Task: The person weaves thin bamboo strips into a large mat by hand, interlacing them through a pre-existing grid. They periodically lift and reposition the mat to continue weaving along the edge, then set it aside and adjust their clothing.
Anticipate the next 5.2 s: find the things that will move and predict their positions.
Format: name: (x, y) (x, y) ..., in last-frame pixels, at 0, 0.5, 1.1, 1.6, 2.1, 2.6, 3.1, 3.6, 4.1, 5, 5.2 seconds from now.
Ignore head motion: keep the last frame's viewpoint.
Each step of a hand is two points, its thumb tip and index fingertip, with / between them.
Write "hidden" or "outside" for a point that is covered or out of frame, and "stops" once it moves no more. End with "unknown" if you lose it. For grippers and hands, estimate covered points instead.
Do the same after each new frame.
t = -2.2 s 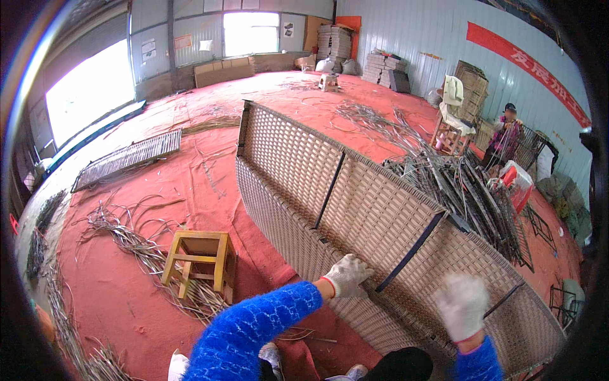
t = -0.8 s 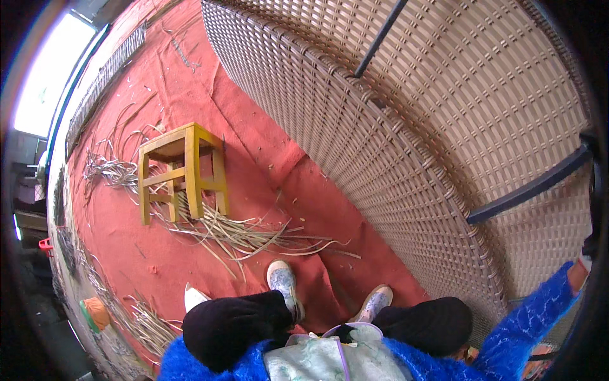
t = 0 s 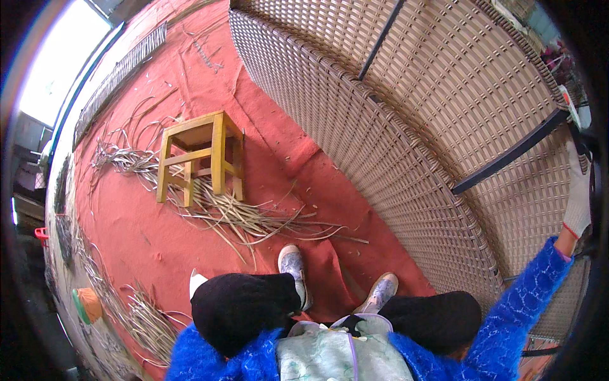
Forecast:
large brown woven wicker panel: (428, 119) (440, 120) (450, 116) (448, 127) (433, 134) (400, 100) (442, 151) stops
left hand: (294, 295)/(291, 293) (288, 286)/(285, 285) outside/(299, 375) outside outside outside/(310, 368) (300, 363)/(301, 348) (315, 380)/(320, 366) outside outside/(318, 376) outside/(317, 372)

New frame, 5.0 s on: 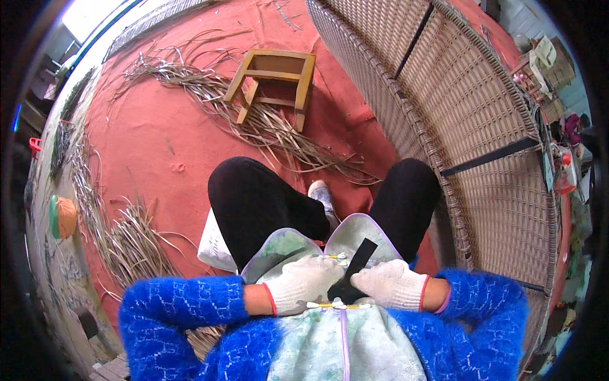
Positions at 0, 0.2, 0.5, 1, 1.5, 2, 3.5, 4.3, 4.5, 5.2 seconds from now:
left hand: (321, 294)/(334, 275) (330, 290)/(336, 269) (331, 288)/(339, 265) (336, 287)/(335, 266) (311, 295)/(313, 272) (321, 298)/(315, 278) (308, 302)/(303, 279) (307, 302)/(307, 279) (310, 300)/(308, 278) (310, 297)/(310, 272)
right hand: (360, 291)/(363, 288) (361, 287)/(363, 285) (359, 284)/(362, 281) (353, 290)/(359, 277) (352, 295)/(331, 268) (352, 278)/(358, 266) (349, 292)/(349, 277) (344, 291)/(348, 276) (344, 290)/(348, 275) (344, 286)/(346, 275)

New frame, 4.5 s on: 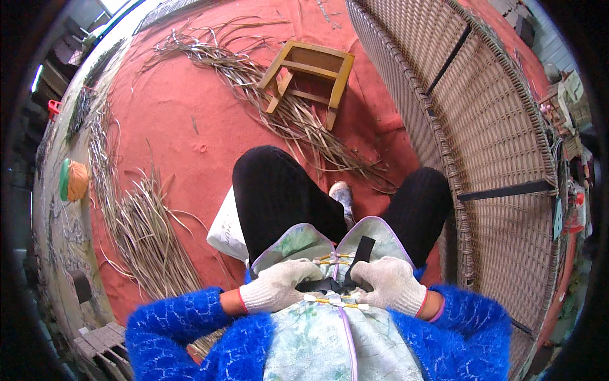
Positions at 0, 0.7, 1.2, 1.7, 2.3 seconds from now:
left hand: (320, 299)/(320, 277) (320, 297)/(324, 272) (249, 299)/(240, 301) (220, 308)/(215, 315) (256, 331)/(255, 335)
right hand: (354, 294)/(359, 280) (354, 290)/(358, 280) (413, 268)/(410, 278) (345, 250)/(349, 248) (328, 243)/(335, 230)

